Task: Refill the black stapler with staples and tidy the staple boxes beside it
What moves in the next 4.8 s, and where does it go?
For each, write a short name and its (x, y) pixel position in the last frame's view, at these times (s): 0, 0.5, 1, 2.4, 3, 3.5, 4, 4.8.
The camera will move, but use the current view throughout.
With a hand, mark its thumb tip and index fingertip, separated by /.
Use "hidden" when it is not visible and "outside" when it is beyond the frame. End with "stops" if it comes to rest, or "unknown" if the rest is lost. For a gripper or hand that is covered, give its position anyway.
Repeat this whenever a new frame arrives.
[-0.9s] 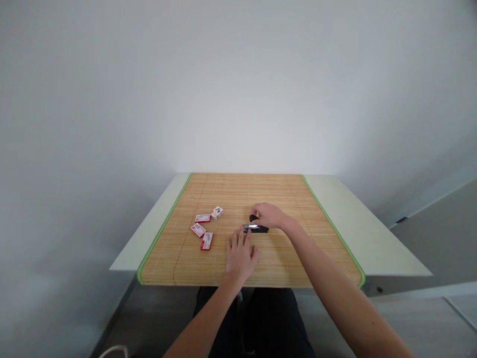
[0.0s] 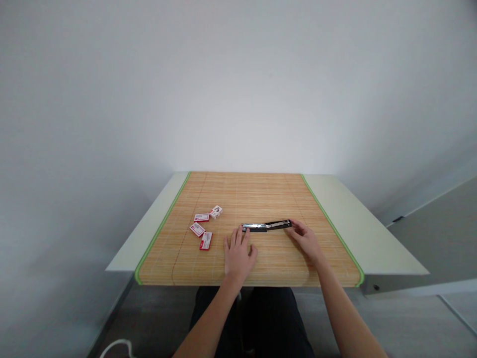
red and white staple box: (206, 241) (205, 240) (254, 247) (257, 247) (247, 249) (243, 248) (255, 249) (254, 248)
left hand: (253, 247)/(252, 229) (212, 248)/(200, 242) (248, 254)/(250, 244) (243, 254)/(243, 244) stops
right hand: (290, 230)/(291, 221) (295, 237)/(301, 227) (270, 256)/(270, 251) (271, 253)/(269, 245) (253, 249)/(251, 251) (247, 250)/(247, 249) (256, 242)/(255, 242) (258, 243)/(257, 241)

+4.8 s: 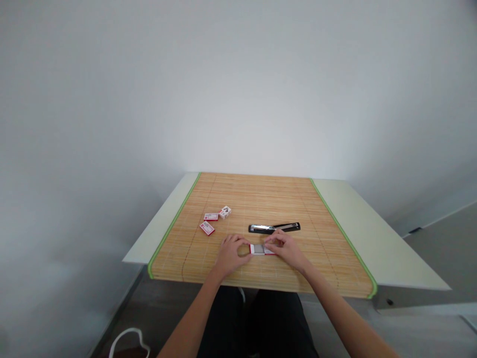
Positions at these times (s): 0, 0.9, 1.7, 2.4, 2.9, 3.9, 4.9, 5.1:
black stapler: (274, 228) (274, 228) (274, 228) (274, 227) (271, 236) (272, 238) (265, 236) (261, 235)
left hand: (252, 255)/(252, 246) (251, 255)/(251, 245) (258, 257)/(256, 242) (256, 236)/(255, 229) (258, 243)/(258, 235) stops
right hand: (267, 245)/(266, 243) (280, 256)/(277, 245) (270, 253)/(268, 241) (262, 246)/(261, 244) (262, 237)/(261, 235) (265, 242)/(261, 239) (268, 234)/(266, 228) (260, 238)/(256, 233)

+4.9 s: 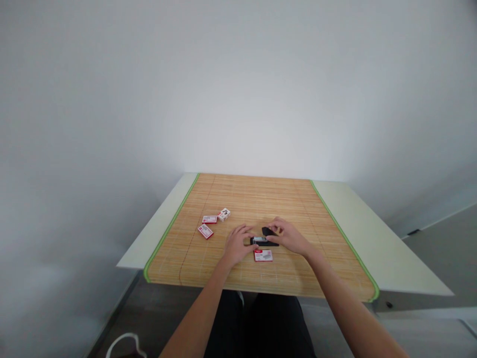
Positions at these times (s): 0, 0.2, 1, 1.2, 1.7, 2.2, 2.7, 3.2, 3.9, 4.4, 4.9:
black stapler: (265, 240) (260, 238) (277, 243) (277, 244) (276, 244) (274, 246) stops
red and white staple box: (205, 231) (205, 231) (205, 231) (205, 231) (205, 231) (205, 231) (205, 231) (207, 230) (266, 250) (268, 251) (271, 254)
left hand: (258, 247)/(258, 238) (258, 246)/(258, 237) (264, 259)/(265, 241) (264, 256)/(267, 241) (262, 263)/(257, 244) (272, 265)/(265, 247) (271, 267)/(264, 246) (217, 236)/(205, 226) (267, 264)/(266, 239) (269, 266)/(268, 242) (222, 229)/(210, 218)
right hand: (268, 238)/(267, 232) (259, 242)/(256, 236) (282, 246)/(280, 240) (282, 247)/(281, 240) (282, 249)/(279, 243) (278, 250)/(275, 250) (277, 251)/(276, 251) (294, 245)/(288, 247) unknown

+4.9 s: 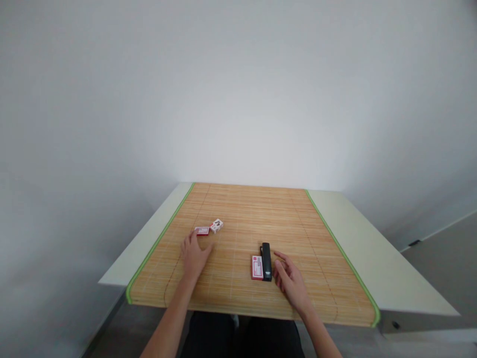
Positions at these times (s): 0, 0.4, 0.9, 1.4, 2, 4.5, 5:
black stapler: (266, 262) (266, 262) (266, 262) (266, 261) (267, 262) (309, 258) (318, 257)
red and white staple box: (256, 278) (256, 278) (256, 278) (256, 278) (256, 278) (303, 276) (311, 272)
red and white staple box: (257, 266) (257, 266) (257, 266) (257, 266) (257, 266) (303, 273) (311, 270)
red and white staple box: (202, 231) (206, 239) (258, 266) (258, 265) (258, 265) (301, 262) (310, 260)
small white staple box: (216, 226) (216, 226) (216, 226) (216, 226) (223, 229) (294, 245) (302, 244)
left hand: (214, 241)/(202, 230) (212, 243)/(202, 233) (255, 278)/(259, 253) (258, 279)/(254, 249) (225, 227)/(225, 222) (297, 256)/(298, 245) unknown
right hand: (279, 262)/(275, 254) (277, 263)/(274, 254) (271, 267)/(270, 256) (272, 267)/(272, 254) (272, 267)/(274, 252) (304, 276)/(306, 252) (315, 275)/(314, 254)

